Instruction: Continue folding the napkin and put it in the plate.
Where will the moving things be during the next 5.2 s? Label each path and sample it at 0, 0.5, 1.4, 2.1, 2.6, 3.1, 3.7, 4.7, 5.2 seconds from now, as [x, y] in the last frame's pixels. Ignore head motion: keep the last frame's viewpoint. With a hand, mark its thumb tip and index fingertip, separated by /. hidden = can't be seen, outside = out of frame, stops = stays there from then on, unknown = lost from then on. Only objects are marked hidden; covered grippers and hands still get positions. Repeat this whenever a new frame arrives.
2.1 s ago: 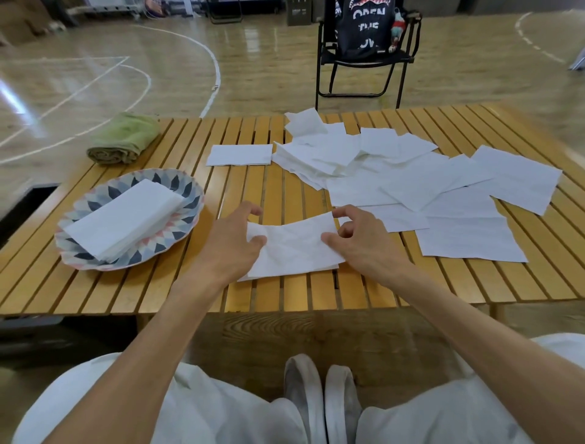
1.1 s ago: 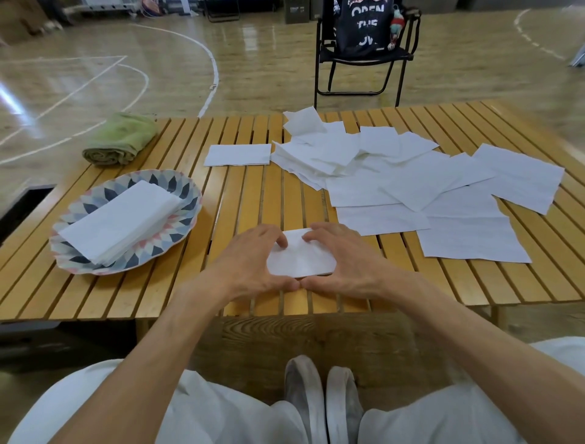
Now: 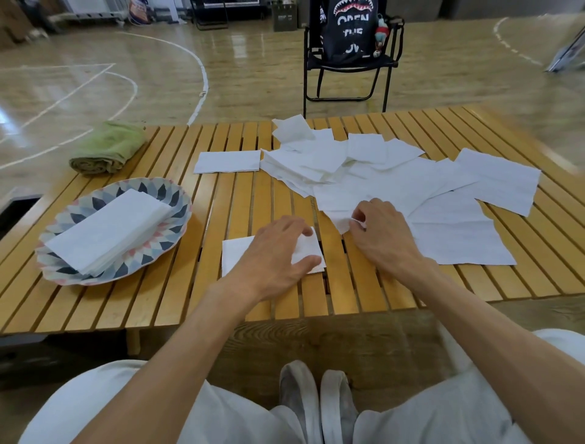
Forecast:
white paper napkin: [367, 216] [352, 187] [338, 209] [316, 200] [319, 216] [286, 234] [276, 252] stops
left hand: [321, 255]/[314, 229] [319, 225]/[318, 198] [301, 189]/[302, 189] [275, 179]/[278, 177] [257, 191]/[284, 194] [253, 228]/[255, 213] [248, 245]/[246, 226] [264, 248]/[270, 237] [312, 237]/[320, 225]
right hand: [355, 218]/[355, 221] [367, 176]/[364, 176] [397, 128]/[361, 167] [354, 190]/[344, 177] [367, 186]/[349, 188] [322, 215]/[317, 191] [307, 236]/[306, 213] [300, 244]/[295, 233] [426, 210]/[423, 201]

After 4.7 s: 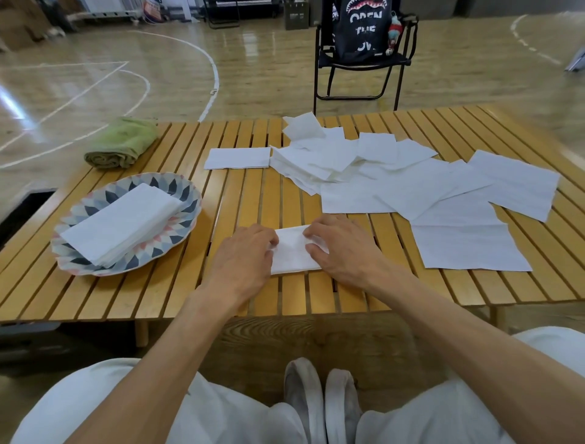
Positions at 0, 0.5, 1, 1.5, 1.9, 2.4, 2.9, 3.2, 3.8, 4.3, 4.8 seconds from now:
white paper napkin: [463, 229] [463, 229] [484, 227] [471, 178] [361, 233] [317, 237] [321, 236] [324, 211] [299, 228] [292, 218] [283, 247]
left hand: [272, 244]/[278, 232] [320, 233]/[329, 221] [424, 224]/[414, 231] [386, 193]/[384, 190] [309, 228]/[311, 220] [285, 226]/[289, 223] [279, 219]/[290, 219] [272, 213]/[287, 197] [263, 216]/[253, 199] [240, 216]/[253, 223] [251, 231]/[260, 240]
right hand: [308, 240]/[303, 229] [438, 208]/[435, 200] [492, 230]/[511, 230] [469, 173]/[477, 172] [375, 213]/[383, 219] [349, 221]/[356, 228] [355, 218]/[348, 221] [368, 205]/[350, 197] [335, 217]/[337, 196] [337, 228]/[333, 227] [329, 258]/[319, 258]

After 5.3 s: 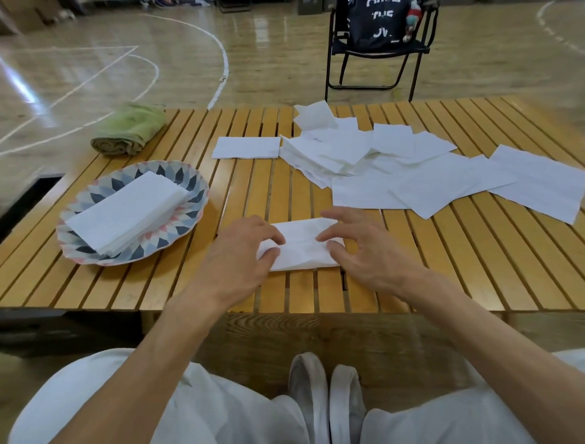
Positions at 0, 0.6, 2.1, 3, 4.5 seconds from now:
white paper napkin: [431, 184] [431, 184] [435, 178] [357, 191] [334, 208]
left hand: [279, 246]/[285, 237] [317, 271]/[302, 222] [399, 277]/[376, 222] [299, 174]/[313, 189] [298, 187]/[299, 191]
right hand: [329, 242]/[313, 240] [304, 272]/[304, 206] [427, 201]/[425, 204] [416, 172]/[380, 157] [380, 185]/[377, 195]

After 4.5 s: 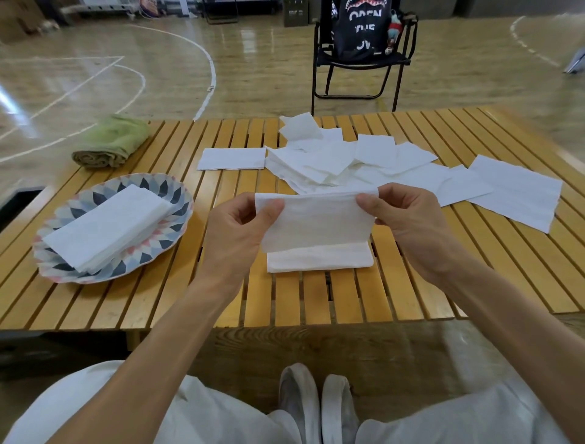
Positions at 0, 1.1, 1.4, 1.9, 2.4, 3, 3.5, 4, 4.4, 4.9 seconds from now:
white paper napkin: [316, 220] [321, 218] [323, 234] [323, 247] [325, 247] [324, 257] stops
left hand: [281, 200]/[282, 203] [283, 203]/[274, 196] [290, 219]/[266, 199] [289, 234]/[271, 204] [288, 234]/[273, 206] [303, 237]/[287, 197] [325, 270]/[304, 221] [329, 279]/[306, 222] [329, 291]/[318, 223] [326, 287]/[314, 221]
right hand: [360, 197]/[359, 206] [362, 196]/[369, 194] [355, 218]/[367, 200] [349, 231]/[360, 206] [353, 230]/[355, 211] [349, 228]/[356, 202] [327, 248]/[329, 215] [325, 254]/[331, 216] [335, 301]/[321, 226] [334, 286]/[323, 219]

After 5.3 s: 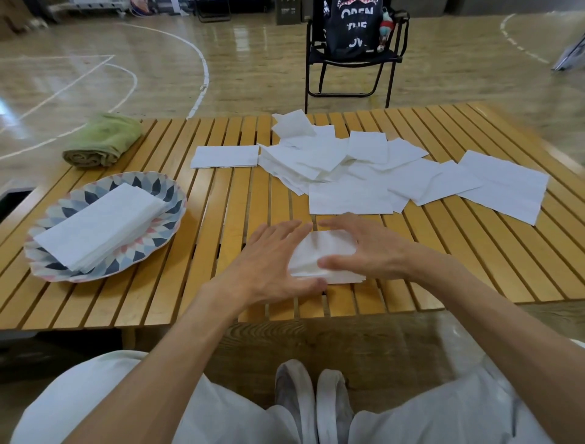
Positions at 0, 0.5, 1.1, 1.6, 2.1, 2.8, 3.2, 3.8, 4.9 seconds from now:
white paper napkin: [350, 198] [350, 198] [341, 193] [287, 208] [301, 206] [309, 213] [311, 215] [317, 241] [309, 253]
left hand: [328, 281]/[312, 220] [331, 262]/[324, 224] [313, 252]/[320, 231] [249, 181]/[273, 197] [277, 201]/[283, 190] [278, 204]/[282, 200] [280, 209]/[283, 202] [282, 225]/[282, 225] [277, 240]/[258, 222]
right hand: [319, 260]/[317, 221] [353, 213]/[352, 218] [357, 218]/[353, 204] [333, 228]/[313, 216] [345, 200]/[357, 182] [349, 213]/[351, 218] [342, 233]/[338, 216] [349, 231]/[352, 247] [341, 248]/[361, 247]

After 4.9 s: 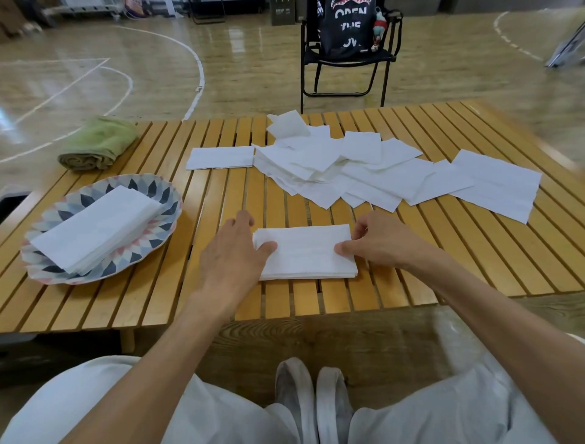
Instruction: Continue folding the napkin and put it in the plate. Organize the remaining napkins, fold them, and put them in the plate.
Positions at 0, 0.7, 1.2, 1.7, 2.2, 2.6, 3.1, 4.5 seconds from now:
stack of folded white napkins: [304, 255] [304, 255] [304, 255] [304, 255] [308, 268] [307, 263] [172, 199] [98, 225]
white paper napkin: [304, 251] [306, 251] [306, 251] [306, 251] [309, 263] [313, 257] [195, 193] [96, 221]
left hand: [272, 239]/[254, 222] [306, 262]/[306, 235] [306, 261]/[308, 233] [307, 259]/[308, 236] [297, 267]/[278, 240] [281, 260]/[272, 245] [152, 206]/[143, 190] [83, 239]/[81, 217]
right hand: [336, 246]/[355, 245] [318, 266]/[314, 242] [322, 266]/[318, 241] [322, 251]/[320, 235] [325, 260]/[332, 239] [339, 251]/[334, 234] [222, 176]/[216, 160] [101, 213]/[101, 193]

